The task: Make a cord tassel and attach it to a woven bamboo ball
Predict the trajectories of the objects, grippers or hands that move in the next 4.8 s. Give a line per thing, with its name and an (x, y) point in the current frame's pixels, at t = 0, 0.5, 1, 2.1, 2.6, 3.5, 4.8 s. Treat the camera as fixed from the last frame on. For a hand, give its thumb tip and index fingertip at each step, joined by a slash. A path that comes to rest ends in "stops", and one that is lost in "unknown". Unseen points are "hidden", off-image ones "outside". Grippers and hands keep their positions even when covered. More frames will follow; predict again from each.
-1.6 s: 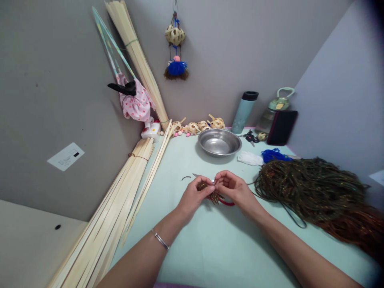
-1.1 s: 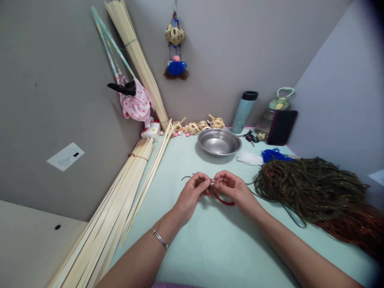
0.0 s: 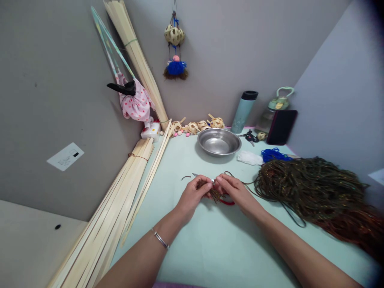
left hand: (214, 183)/(212, 186) (215, 185)/(212, 188) (213, 184)/(211, 186) (213, 184)/(211, 186) (213, 184)/(210, 185) (212, 183)/(209, 184) (212, 183)/(212, 173)
right hand: (215, 176)/(220, 190) (210, 184)/(215, 196) (211, 183)/(214, 188) (212, 186)/(217, 190) (214, 181)/(216, 185) (212, 182)/(214, 187) (212, 184)/(216, 188)

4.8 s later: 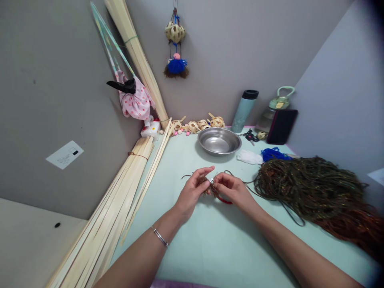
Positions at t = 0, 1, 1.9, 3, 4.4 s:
left hand: (212, 181)/(213, 172) (212, 181)/(209, 184) stops
right hand: (212, 183)/(217, 186) (212, 183)/(215, 184) (212, 183)/(213, 179) (211, 184)/(211, 184) (211, 185)/(212, 187)

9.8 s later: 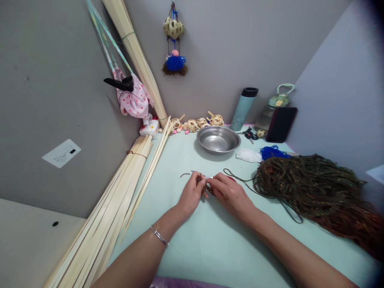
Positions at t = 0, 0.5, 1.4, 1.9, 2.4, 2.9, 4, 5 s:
olive-brown cord tassel: (208, 187) (211, 189) (208, 192) (205, 188) (208, 180) (204, 177) (205, 180) (201, 178)
left hand: (207, 179)/(204, 183) (209, 179)/(206, 182) (215, 185)/(212, 184) (213, 184)/(205, 182) (208, 182)/(206, 181) (205, 174)/(202, 179) (212, 176)/(206, 181) (208, 174)/(203, 179)
right hand: (214, 185)/(205, 186) (212, 179)/(209, 186) (218, 172)/(217, 174) (212, 180)/(214, 181) (215, 172)/(216, 179) (209, 177)/(210, 181) (210, 176)/(211, 181) (205, 170)/(205, 176)

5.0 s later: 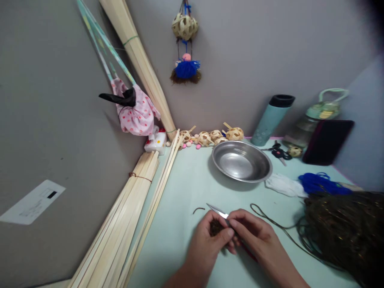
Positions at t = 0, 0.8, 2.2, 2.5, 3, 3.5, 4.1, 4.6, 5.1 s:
olive-brown cord tassel: (223, 230) (224, 235) (228, 236) (227, 233) (227, 236) (225, 233) (229, 238) stops
left hand: (235, 229)/(226, 229) (229, 222)/(223, 226) (229, 229)/(225, 230) (227, 226)/(224, 229) (232, 228)/(227, 228) (234, 230)/(225, 225) (235, 232)/(229, 233) (239, 235)/(228, 228) (234, 232)/(227, 232)
right hand: (228, 218)/(227, 224) (231, 228)/(233, 237) (231, 229)/(231, 236) (231, 228)/(234, 236) (232, 227)/(234, 235) (238, 218)/(236, 225) (233, 226)/(232, 222) (235, 225)/(234, 221) (231, 226)/(234, 240)

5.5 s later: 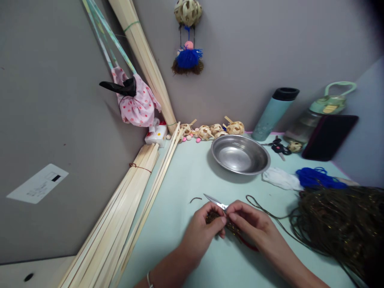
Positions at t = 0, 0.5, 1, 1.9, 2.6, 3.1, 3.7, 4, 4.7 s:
left hand: (228, 219)/(223, 218) (227, 219)/(222, 214) (229, 222)/(224, 217) (238, 230)/(229, 224) (230, 219)/(224, 221) (228, 215)/(224, 220) (235, 227)/(227, 222) (233, 226)/(227, 222) (229, 218)/(221, 218)
right hand: (229, 213)/(227, 220) (232, 206)/(228, 214) (229, 211)/(228, 223) (232, 208)/(231, 215) (229, 209)/(234, 223) (229, 211)/(232, 223) (230, 210)/(229, 215) (232, 211)/(226, 209) (231, 211)/(231, 220)

